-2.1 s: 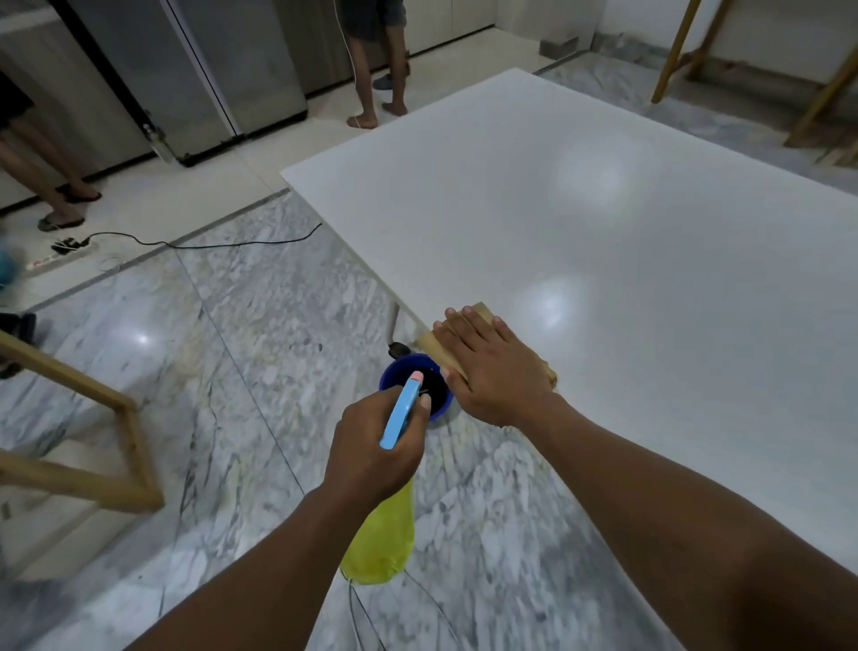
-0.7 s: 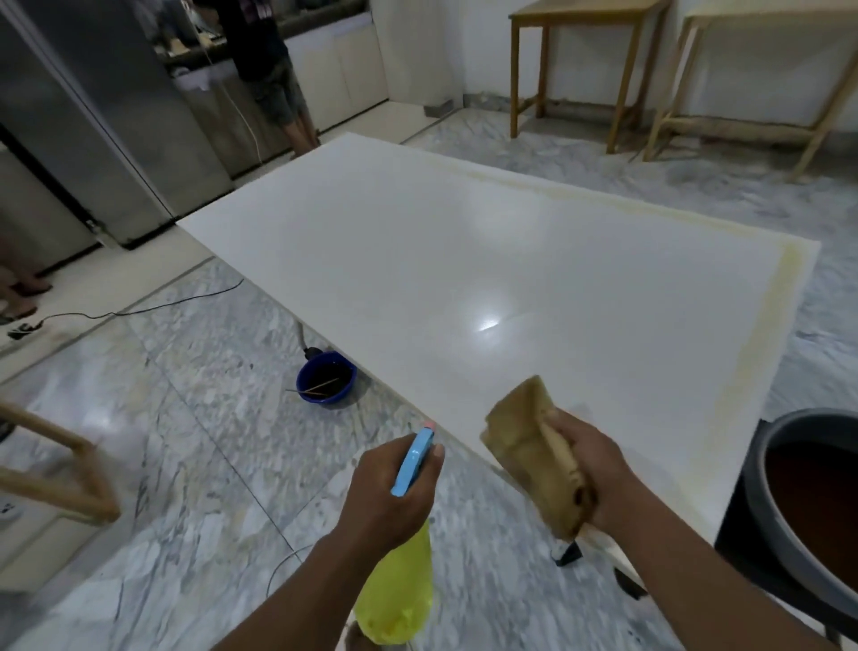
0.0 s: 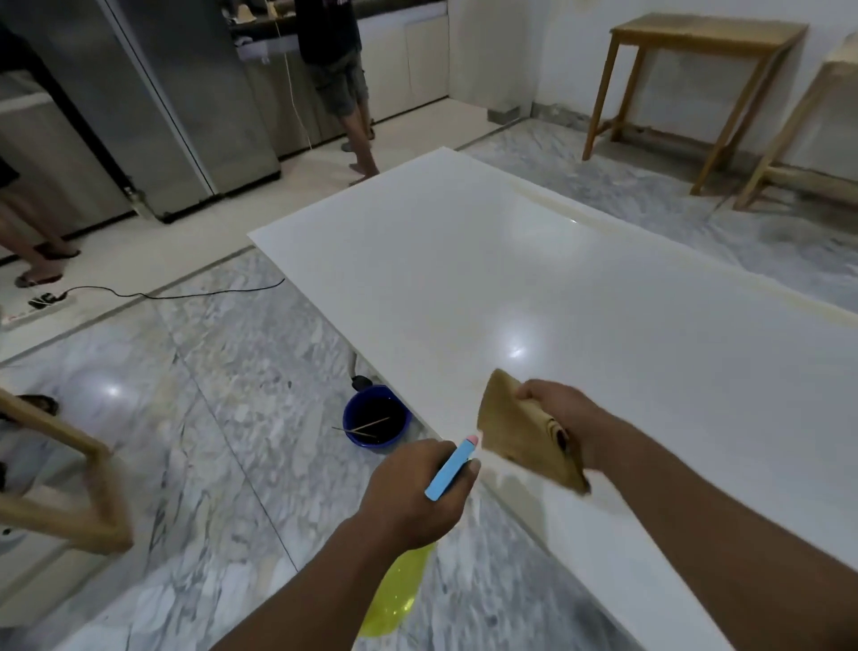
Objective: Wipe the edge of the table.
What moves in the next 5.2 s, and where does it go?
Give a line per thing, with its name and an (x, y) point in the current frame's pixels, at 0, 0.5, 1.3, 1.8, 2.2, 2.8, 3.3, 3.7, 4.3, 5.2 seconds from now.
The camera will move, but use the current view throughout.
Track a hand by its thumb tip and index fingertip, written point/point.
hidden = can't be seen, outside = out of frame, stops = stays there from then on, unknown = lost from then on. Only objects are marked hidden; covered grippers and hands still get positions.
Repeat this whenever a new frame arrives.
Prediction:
yellow spray bottle with blue trigger: (406, 553) (369, 515) outside outside outside outside (188, 395) (166, 315) (166, 283) (216, 315)
folded tan cloth: (528, 432) (447, 367) outside outside outside (476, 482) (323, 316) (291, 240) (259, 239) (297, 286)
left hand: (473, 458)/(444, 486) (413, 438)/(399, 463) outside outside outside (422, 533)/(389, 568) (250, 316)/(221, 333) (204, 255)/(186, 275) (200, 246)/(190, 263) (253, 273)/(238, 285)
right hand: (516, 394)/(509, 416) (427, 374)/(427, 342) outside/(651, 598) outside outside (515, 427)/(461, 450) (323, 278)/(314, 300) (274, 221)/(281, 232) (233, 254)/(250, 249) (301, 303)/(285, 278)

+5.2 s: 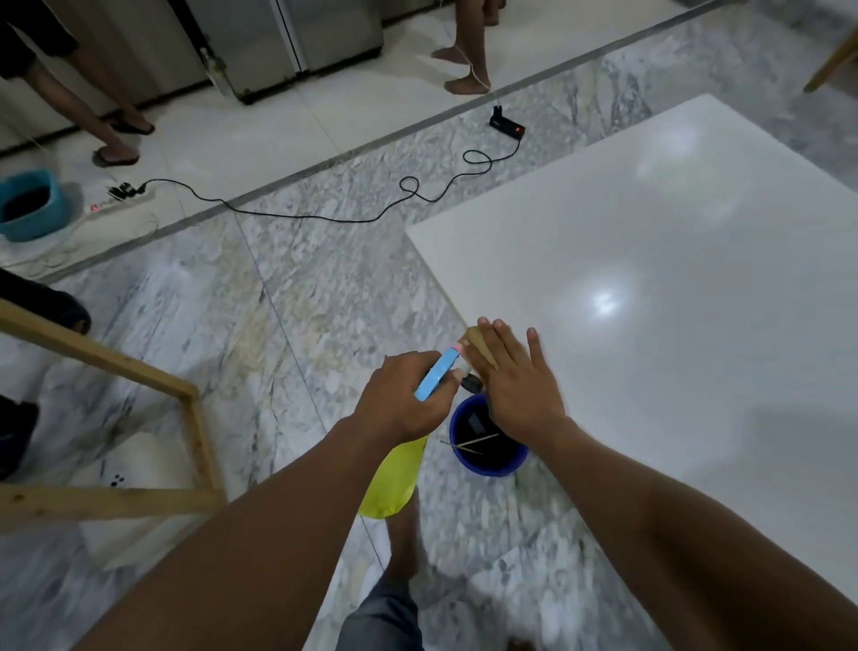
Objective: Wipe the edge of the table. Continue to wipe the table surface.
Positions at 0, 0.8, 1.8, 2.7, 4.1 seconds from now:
yellow spray bottle with blue trigger: (402, 450) outside hidden hidden hidden
folded tan cloth: (488, 354) outside outside hidden hidden
left hand: (456, 370)/(435, 394) outside unknown
right hand: (491, 382)/(471, 337) outside outside unknown

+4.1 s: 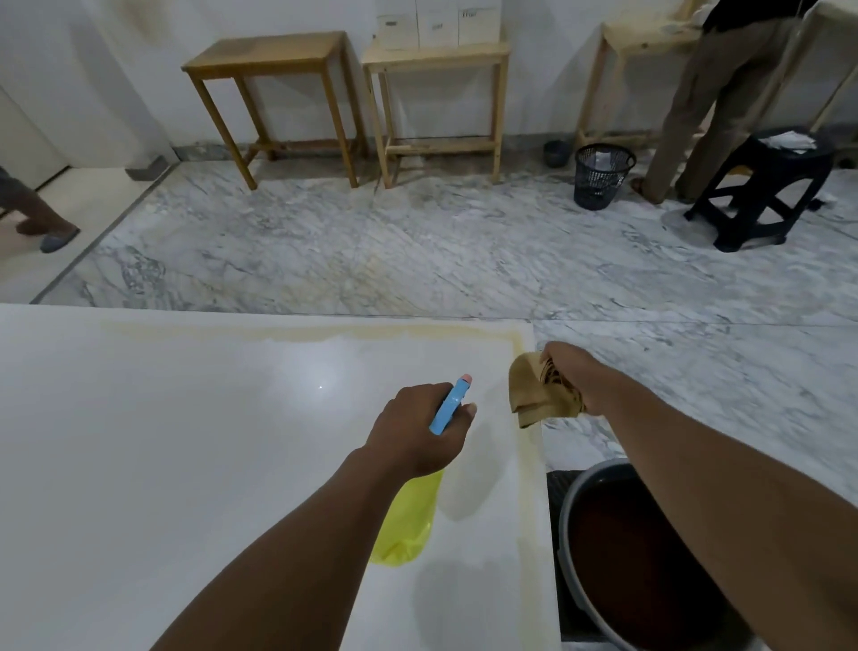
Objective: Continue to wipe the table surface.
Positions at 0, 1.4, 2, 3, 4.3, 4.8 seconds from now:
yellow spray bottle with blue trigger: (414, 487) (416, 572) outside outside (454, 489) outside
folded tan cloth: (540, 389) (525, 450) outside (561, 575) (531, 420) (542, 642)
left hand: (468, 403)/(445, 424) (473, 491)/(450, 510) outside (517, 640)/outside (510, 420)/(487, 437) outside
right hand: (547, 357)/(540, 372) (498, 461)/(516, 425) outside (593, 540)/(548, 538) (529, 437)/(536, 401) outside/(549, 606)

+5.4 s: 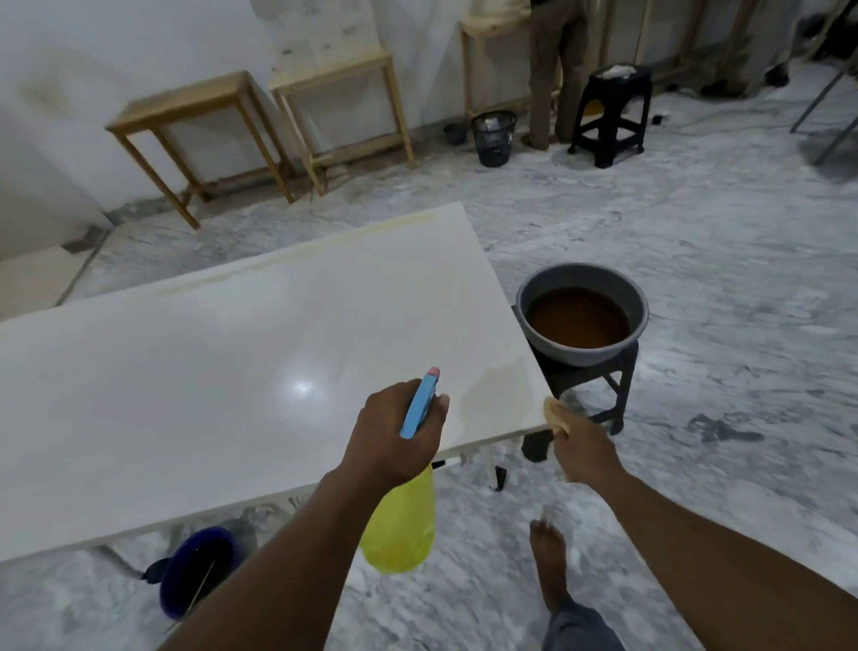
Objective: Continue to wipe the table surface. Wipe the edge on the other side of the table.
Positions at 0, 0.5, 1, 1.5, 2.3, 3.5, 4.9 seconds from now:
yellow spray bottle with blue trigger: (401, 491) (303, 471) (294, 350) (277, 357) (289, 555) (621, 201) (551, 100)
folded tan cloth: (556, 417) (448, 382) (369, 237) (355, 325) (412, 434) (702, 114) (565, 42)
left hand: (443, 392)/(425, 420) (335, 372)/(323, 402) (310, 296)/(303, 313) (290, 306)/(283, 323) (315, 429)/(303, 466) (640, 112)/(629, 134) (536, 55)/(533, 74)
right hand: (560, 428)/(552, 403) (442, 357)/(435, 359) (363, 229)/(367, 246) (349, 339)/(334, 331) (413, 407)/(402, 423) (701, 73)/(680, 99) (558, 19)/(550, 38)

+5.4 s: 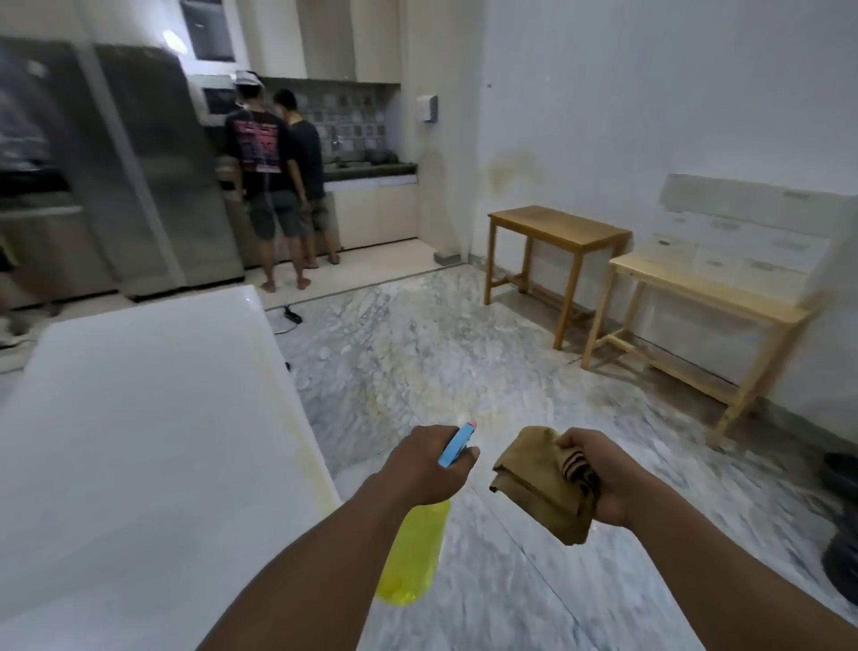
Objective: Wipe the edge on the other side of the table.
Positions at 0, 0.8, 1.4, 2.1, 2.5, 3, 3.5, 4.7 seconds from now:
yellow spray bottle with blue trigger: (420, 523) (351, 377) (310, 307) (255, 283) (227, 282) (210, 273) (204, 277) (226, 353)
folded tan cloth: (546, 485) (400, 333) (336, 273) (285, 269) (262, 274) (238, 290) (238, 293) (259, 352)
left hand: (474, 443)/(452, 462) (369, 331)/(358, 343) (321, 278)/(315, 286) (262, 263)/(257, 268) (232, 261)/(226, 269) (213, 261)/(209, 265) (204, 268)/(202, 270) (223, 333)/(222, 339)
right hand: (556, 442)/(543, 453) (404, 318)/(398, 326) (340, 261)/(330, 267) (282, 258)/(279, 264) (255, 266)/(255, 269) (225, 285)/(234, 290) (228, 297)/(232, 291) (246, 358)/(247, 347)

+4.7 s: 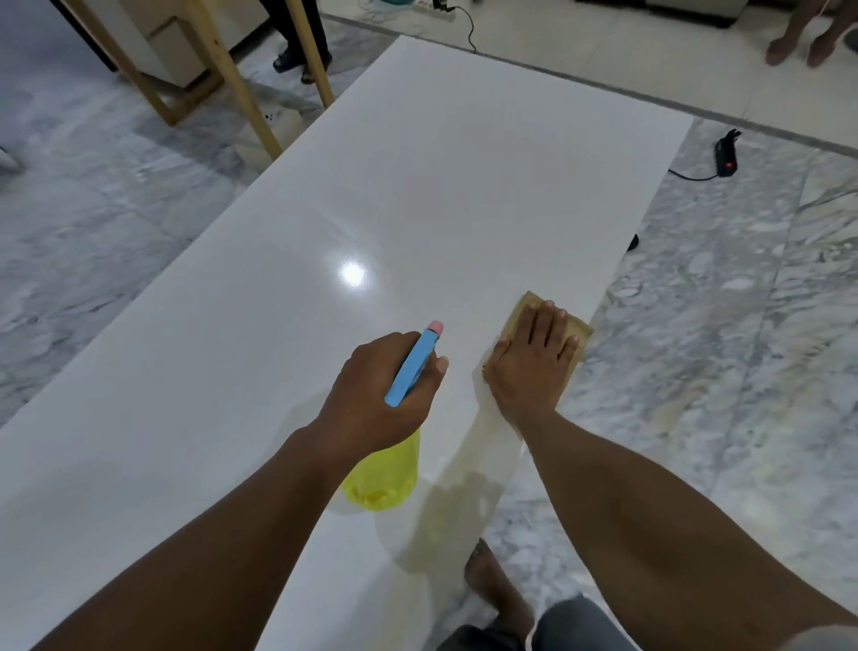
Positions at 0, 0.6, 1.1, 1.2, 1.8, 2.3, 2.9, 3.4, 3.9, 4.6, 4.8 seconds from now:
yellow spray bottle with blue trigger: (387, 438) outside outside outside outside outside outside outside outside (578, 444) (613, 302)
folded tan cloth: (542, 342) (461, 505) outside outside outside outside outside outside outside (787, 364) (808, 267)
left hand: (443, 358)/(424, 377) outside outside outside outside outside outside outside outside (729, 362)/(669, 366) (743, 230)/(694, 239)
right hand: (510, 341)/(538, 310) (429, 506)/(461, 464) outside/(384, 604) outside/(361, 641) outside outside outside outside outside outside/(765, 306) outside/(791, 223)

